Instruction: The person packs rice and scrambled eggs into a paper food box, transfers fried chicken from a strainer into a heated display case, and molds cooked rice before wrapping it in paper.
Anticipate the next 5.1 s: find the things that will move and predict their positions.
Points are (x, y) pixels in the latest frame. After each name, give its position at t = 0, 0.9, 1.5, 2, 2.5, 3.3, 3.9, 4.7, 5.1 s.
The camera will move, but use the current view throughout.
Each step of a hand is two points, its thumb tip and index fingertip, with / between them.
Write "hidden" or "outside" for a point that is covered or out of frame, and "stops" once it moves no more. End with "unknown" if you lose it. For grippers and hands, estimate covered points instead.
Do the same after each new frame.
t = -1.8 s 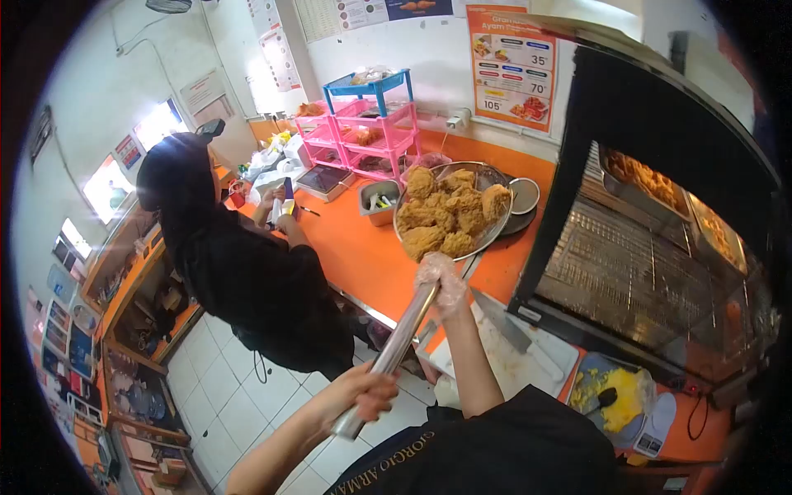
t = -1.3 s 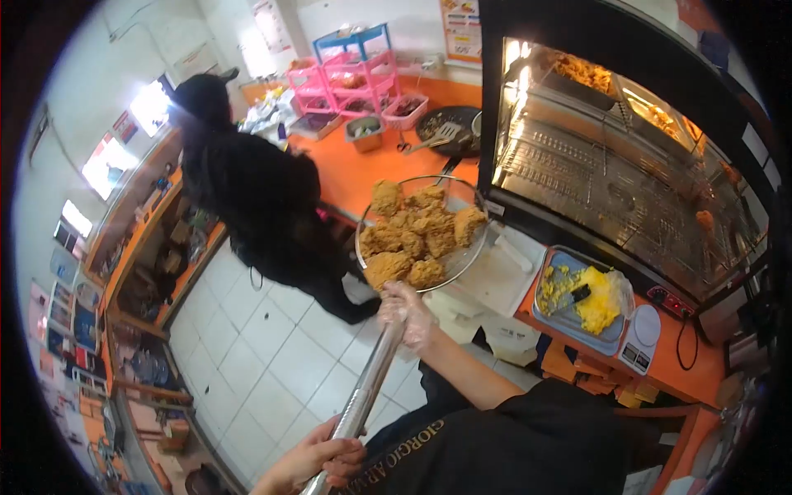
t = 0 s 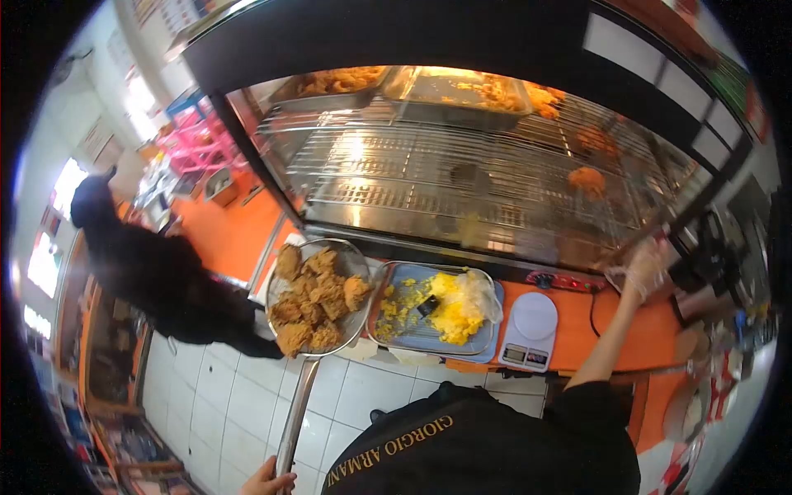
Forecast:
long-handled metal mesh strainer: (317, 307) (278, 318) (265, 316) (281, 300) (286, 299) (286, 298) (281, 300) stops
fried chicken piece: (288, 261) (250, 278) (243, 275) (289, 257) (323, 183) stops
fried chicken piece: (355, 292) (298, 314) (279, 319) (303, 297) (307, 295) (348, 165) (318, 163) stops
fried chicken piece: (328, 292) (248, 321) (228, 320) (258, 289) (267, 287) (266, 285) (280, 287) (298, 173) (335, 127)
fried chicken piece: (293, 338) (262, 342) (250, 335) (262, 325) (266, 325) (266, 323) (263, 324) stops
fried chicken piece: hidden (254, 317) (245, 312) (257, 302) (262, 303) (261, 301) (258, 303) stops
fried chicken piece: hidden (277, 282) (268, 283) (280, 273) (292, 263) (291, 262) (284, 262) stops
fried chicken piece: hidden (264, 301) (254, 297) (268, 282) (273, 282) (273, 280) (267, 282) stops
fried chicken piece: (325, 337) (285, 347) (270, 345) (284, 331) (288, 330) (287, 329) (283, 329) stops
sliding glass door: (365, 161) (365, 176) (460, 176) stops
left hand: (293, 477)/(290, 461) (269, 469)/(259, 460) (241, 453)/(239, 443) (240, 454)/(243, 445) (242, 454)/(244, 442) (237, 452)/(239, 438) (236, 451)/(239, 437) (238, 453)/(240, 439) (239, 455)/(242, 443)
right hand: (653, 239)/(662, 240) (262, 200)/(270, 186) (287, 242)/(291, 237) (293, 253)/(284, 248) (321, 197)/(334, 194) (341, 180)/(364, 166) (309, 298)/(300, 280) (319, 151)/(323, 149) (339, 112)/(342, 113)

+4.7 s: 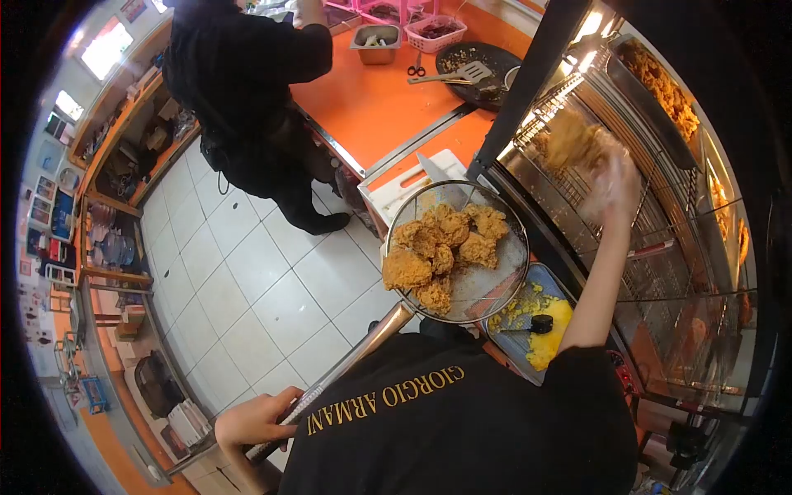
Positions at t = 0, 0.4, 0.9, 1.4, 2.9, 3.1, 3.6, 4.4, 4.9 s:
fried chicken piece: (569, 140) (602, 114) (598, 108) (592, 100) stops
fried chicken piece: (406, 270) (405, 273) (400, 272) (399, 272) (389, 274) (410, 251) (582, 178) stops
fried chicken piece: (486, 222) (488, 223) (481, 225) (469, 222) (477, 224) stops
right hand: (605, 143)/(601, 139) (615, 105)/(610, 104) (413, 242)/(410, 220) (487, 211)/(488, 201) (399, 292)/(393, 248) (418, 275)/(420, 224) (570, 168)/(598, 169) (436, 265)/(456, 250) (435, 281)/(446, 252)

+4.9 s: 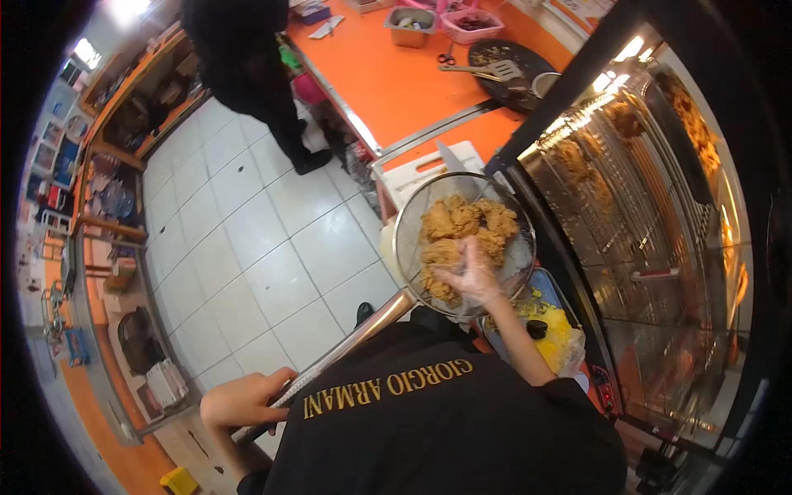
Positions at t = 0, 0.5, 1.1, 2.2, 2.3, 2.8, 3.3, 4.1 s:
fried chicken piece: (444, 255) (584, 198) (596, 195) stops
fried chicken piece: (490, 247) (494, 245) (488, 244) (590, 194) (638, 168) (650, 148) stops
fried chicken piece: (437, 222) (448, 221) (443, 221) (449, 222) (449, 223) (439, 226) (439, 225) (648, 173)
fried chicken piece: (497, 219) (507, 218) (503, 216) (504, 231) (504, 233) (493, 232) (497, 230) (503, 234)
fried chicken piece: (438, 285) (450, 275) (449, 276) (451, 274) (451, 273) (445, 274) (443, 273) (450, 275)
right hand: (440, 271)/(456, 244) (582, 196)/(598, 194) (509, 227)/(531, 213) (615, 198)/(597, 180) (662, 177)/(651, 166) (615, 165)/(630, 175) (430, 234)/(445, 202) (635, 163)/(650, 183)

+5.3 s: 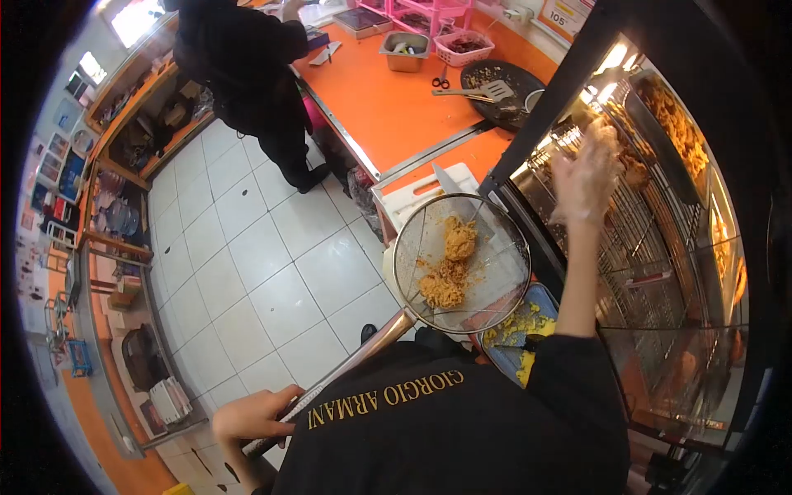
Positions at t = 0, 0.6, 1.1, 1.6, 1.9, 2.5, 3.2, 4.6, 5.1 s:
long-handled metal mesh strainer: (459, 266) (463, 266) (456, 269) (458, 267) (459, 265) (463, 267) (464, 265) (459, 306) (470, 318)
fried chicken piece: (459, 239) (475, 232) (615, 152) (612, 178) stops
fried chicken piece: (442, 290) (444, 290) (439, 289) (448, 274) (502, 248) (603, 235) stops
left hand: (300, 429)/(303, 402) (299, 426)/(302, 401) (299, 424)/(301, 400) (299, 424)/(303, 399) (303, 429)/(303, 400) (301, 430)/(303, 399) (297, 425)/(300, 397) (309, 436)/(295, 410) (382, 436)/(378, 432)
right hand: (548, 153)/(584, 134) (474, 234)/(486, 211) (570, 165)/(593, 154) (444, 276)/(443, 256) (527, 240)/(507, 230) (614, 238)/(607, 228) (565, 248)/(601, 241) (555, 382)/(567, 364) (596, 394)/(616, 383)

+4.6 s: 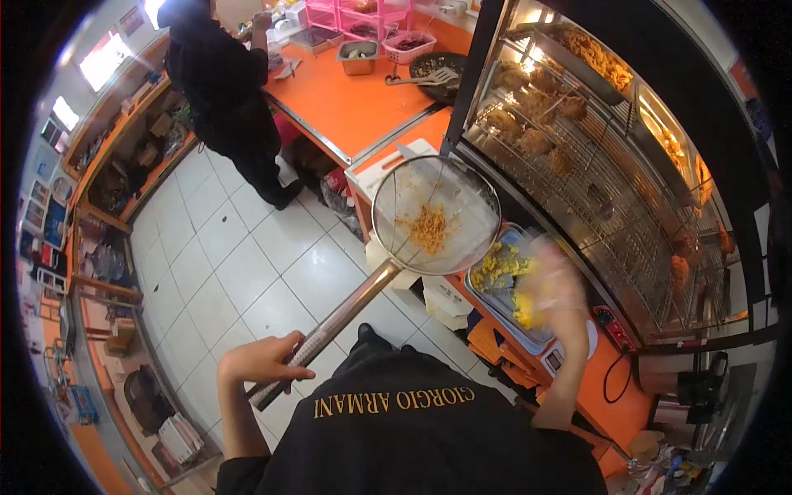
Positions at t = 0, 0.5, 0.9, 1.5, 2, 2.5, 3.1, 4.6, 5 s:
long-handled metal mesh strainer: (434, 219) (448, 232) (440, 236) (262, 361) outside outside outside hidden hidden
left hand: (316, 378)/(299, 359) (391, 376)/(387, 377) (399, 395)/(393, 386) outside/(318, 488) outside outside outside unknown
right hand: (544, 277)/(551, 260) (590, 283)/(605, 267) (606, 285)/(606, 277) (545, 286)/(548, 270) (470, 348)/(483, 329) (195, 410)/(185, 397) unknown

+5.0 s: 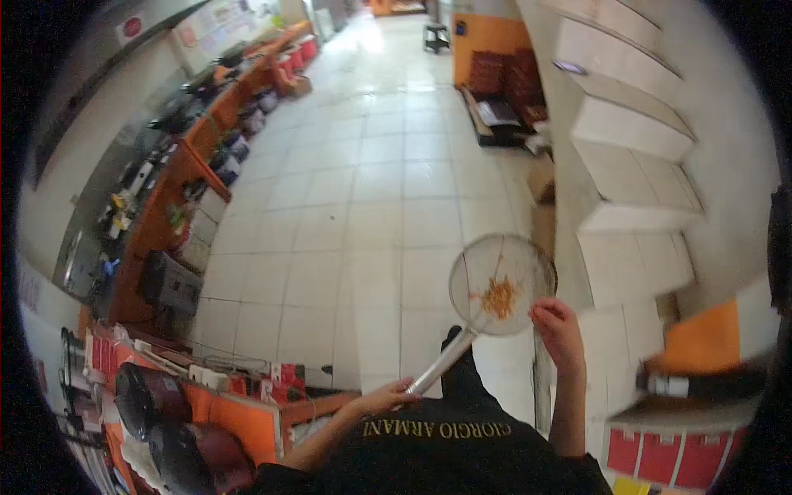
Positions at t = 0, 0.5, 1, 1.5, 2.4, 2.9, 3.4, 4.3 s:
long-handled metal mesh strainer: (500, 288) (374, 178) (314, 98) (312, 64) (266, 44) (252, 38) (247, 45) (238, 56)
left hand: (419, 397)/(419, 390) (374, 264)/(373, 269) (327, 140)/(326, 145) (319, 88)/(320, 92) unknown
right hand: (539, 309)/(536, 304) (409, 35)/(403, 37) (344, 14)/(342, 21) (357, 24)/(352, 29) unknown

